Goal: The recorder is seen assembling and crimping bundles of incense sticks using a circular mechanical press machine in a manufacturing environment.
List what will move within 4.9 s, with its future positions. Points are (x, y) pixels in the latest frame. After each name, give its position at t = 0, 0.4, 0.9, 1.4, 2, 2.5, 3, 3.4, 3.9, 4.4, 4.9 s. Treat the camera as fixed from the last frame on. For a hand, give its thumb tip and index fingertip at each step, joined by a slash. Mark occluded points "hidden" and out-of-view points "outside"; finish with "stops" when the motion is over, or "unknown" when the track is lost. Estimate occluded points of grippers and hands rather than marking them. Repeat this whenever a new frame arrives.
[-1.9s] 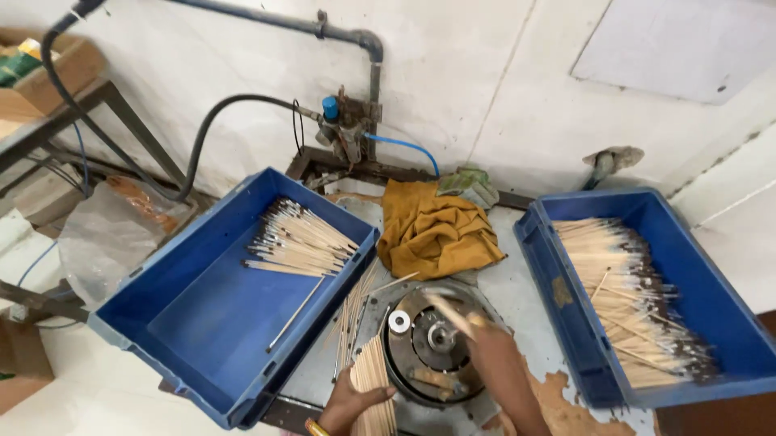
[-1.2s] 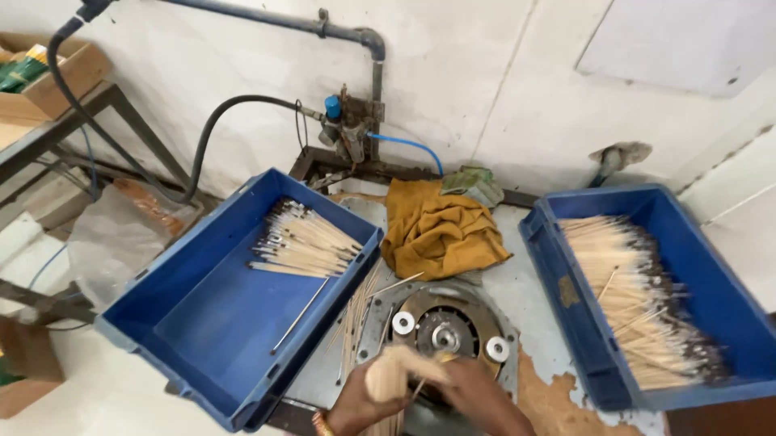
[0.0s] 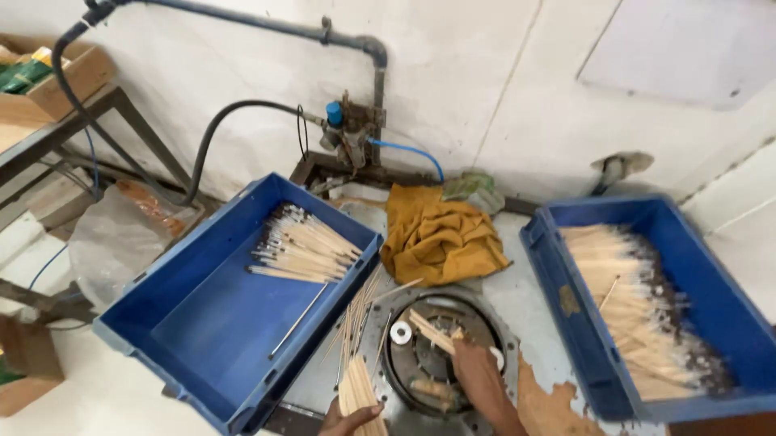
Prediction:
large bundle of wooden sticks: (360, 397) (386, 393) (363, 399) (377, 377) (373, 398) (379, 395) (387, 388) (378, 388) (392, 391) (367, 391) (367, 387)
small bunch of wooden sticks: (434, 333) (408, 392) (438, 331) (448, 355) (444, 334) (440, 332) (409, 391) (440, 336) (419, 383) (441, 333) (437, 338)
left hand: (376, 404)/(361, 390) (403, 416)/(395, 375) (376, 404)/(367, 383) (398, 400)/(388, 368) (389, 412)/(364, 385) (392, 397)/(374, 383) (403, 413)/(398, 372) (390, 396)/(382, 373) (409, 415)/(403, 373) (381, 397)/(367, 381) (384, 398)/(373, 377)
right hand: (457, 351)/(461, 349) (423, 400)/(426, 396) (457, 348)/(456, 337) (455, 372)/(450, 365) (452, 360)/(454, 355) (465, 353)/(468, 351) (414, 403)/(418, 396) (458, 350)/(462, 346) (426, 396)/(425, 378) (452, 352)/(459, 350) (453, 353)/(457, 351)

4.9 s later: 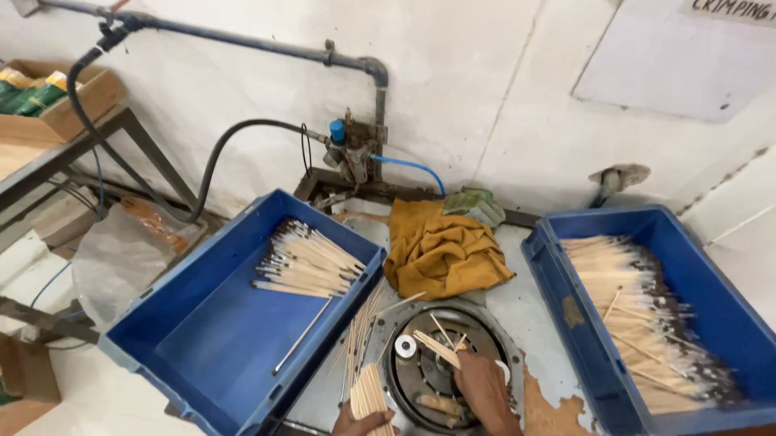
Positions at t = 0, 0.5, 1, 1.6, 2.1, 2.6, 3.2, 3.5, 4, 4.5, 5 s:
large bundle of wooden sticks: (370, 400) (378, 407) (367, 397) (368, 399) (366, 410) (375, 401) (389, 404) (376, 400) (372, 403) (368, 401) (395, 403)
small bunch of wooden sticks: (439, 349) (414, 402) (446, 344) (462, 366) (441, 347) (445, 339) (417, 397) (447, 343) (444, 361) (441, 348) (424, 402)
left hand: (386, 411)/(375, 390) (390, 427)/(382, 383) (380, 416)/(378, 401) (391, 417)/(386, 384) (381, 423)/(366, 407) (396, 418)/(385, 388) (408, 426)/(407, 390) (394, 404)/(392, 389) (395, 415)/(393, 394) (387, 417)/(381, 399) (407, 425)/(409, 385)
right hand: (455, 364)/(459, 362) (417, 413)/(421, 401) (461, 366)/(463, 357) (455, 381)/(459, 376) (455, 363)/(458, 353) (469, 365)/(471, 359) (421, 409)/(431, 398) (469, 361)/(472, 357) (439, 387)/(449, 369) (461, 365)/(465, 362) (436, 411)/(433, 393)

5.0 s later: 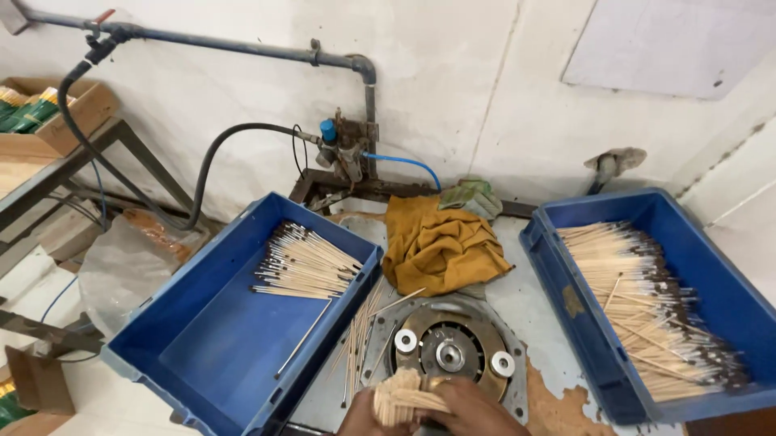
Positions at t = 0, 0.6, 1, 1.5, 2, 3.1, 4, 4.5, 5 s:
large bundle of wooden sticks: (394, 401) (371, 400) (379, 395) (378, 399) (380, 396) (365, 400) (379, 402) (388, 403) (368, 399)
small bunch of wooden sticks: (423, 398) (440, 340) (472, 343) (444, 341) (442, 340) (442, 346) (443, 342) (416, 393) (439, 346)
left hand: (407, 421)/(408, 382) (393, 418)/(382, 392) (402, 413)/(386, 384) (395, 424)/(389, 394) (397, 401)/(389, 384) (388, 408)/(376, 387) unknown
right hand: (435, 406)/(432, 389) (456, 365)/(459, 351) (470, 371)/(464, 354) (457, 366)/(462, 359) (468, 357)/(467, 347) (459, 361)/(464, 353) (462, 360)/(461, 338) (410, 409)/(420, 396) (456, 368)/(461, 358)

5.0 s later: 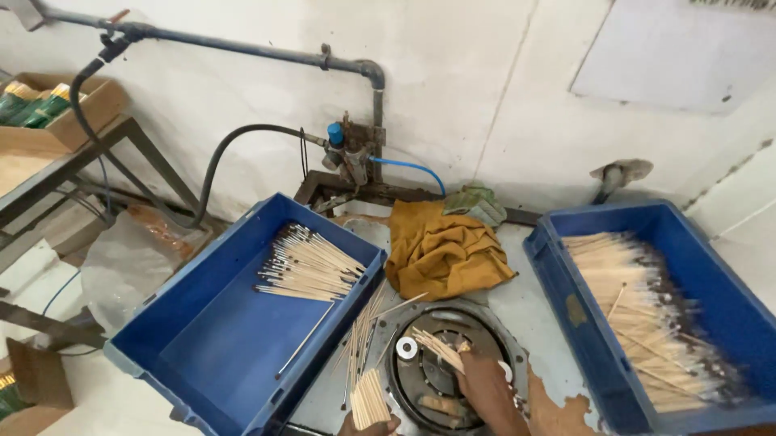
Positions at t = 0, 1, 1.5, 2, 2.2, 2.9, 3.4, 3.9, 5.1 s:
large bundle of wooden sticks: (369, 401) (364, 407) (374, 395) (374, 403) (390, 399) (374, 414) (377, 430) (380, 423) (367, 422)
small bunch of wooden sticks: (440, 349) (439, 348) (451, 342) (440, 358) (426, 395) (458, 340) (677, 368) hidden hidden
left hand: (385, 423)/(383, 405) (387, 428)/(381, 404) (397, 408)/(390, 387) (395, 426)/(390, 395) (411, 422)/(411, 378) (389, 418)/(374, 400) (393, 431)/(385, 412) (396, 435)/(393, 415) (379, 428)/(376, 408)
right hand: (458, 372)/(462, 362) (455, 367)/(460, 360) (471, 363)/(469, 346) (436, 372)/(441, 362) (430, 414)/(434, 399) (470, 364)/(476, 349) (656, 368)/(649, 360) (641, 352)/(640, 338) (451, 356)/(458, 357)

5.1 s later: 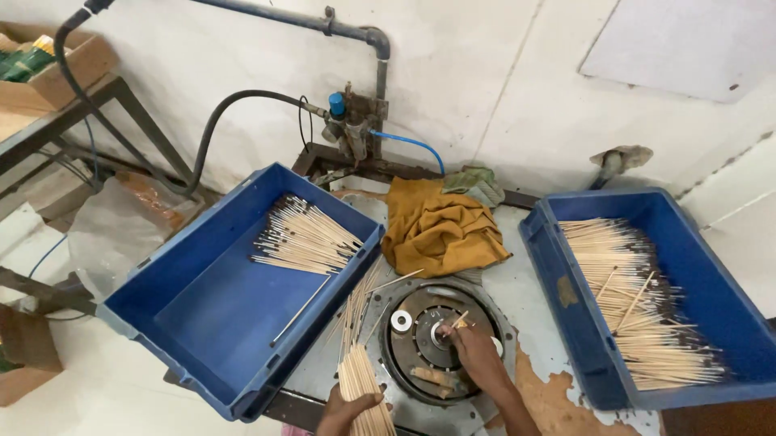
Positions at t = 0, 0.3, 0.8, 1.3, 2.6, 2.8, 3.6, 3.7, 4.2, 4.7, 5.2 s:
large bundle of wooden sticks: (363, 391) (393, 377) (357, 387) (365, 368) (356, 388) (376, 377) (375, 378) (390, 376) (352, 388) (361, 372) (366, 386)
small bunch of wooden sticks: (456, 325) (420, 369) (439, 323) (480, 316) (442, 325) (403, 379) (425, 353) (411, 374) (436, 328) (473, 326) (444, 329)
left hand: (375, 397)/(372, 379) (405, 402)/(400, 366) (370, 401)/(368, 381) (389, 376)/(380, 355) (378, 410)/(373, 393) (397, 401)/(393, 369) (396, 393)/(389, 362) (406, 399)/(404, 368) (370, 407)/(368, 391) (385, 383)/(377, 367) (386, 402)/(378, 386)
right hand: (449, 333)/(454, 334) (424, 384)/(422, 382) (454, 335)/(450, 331) (475, 326)/(473, 332) (452, 345)/(454, 341) (424, 384)/(422, 363) (437, 348)/(433, 351) (419, 384)/(425, 380) (455, 348)/(457, 345) (462, 357)/(463, 344) (451, 350)/(455, 344)

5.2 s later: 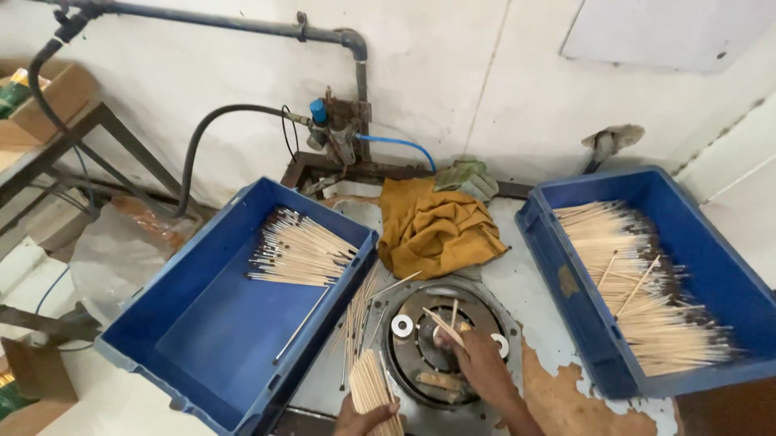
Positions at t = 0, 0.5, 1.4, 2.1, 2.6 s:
large bundle of wooden sticks: (372, 391) (371, 381) (369, 385) (371, 396) (366, 426)
small bunch of wooden sticks: (445, 327) (442, 326) (439, 326) (475, 322) (446, 329)
left hand: (393, 406)/(385, 390) (392, 393)/(377, 365) (383, 382)/(379, 371) (388, 384)/(381, 372) (379, 407)/(378, 394)
right hand: (454, 348)/(457, 341) (465, 342)/(465, 340) (462, 345)/(463, 342) (478, 345)/(478, 329) (450, 344)/(447, 341)

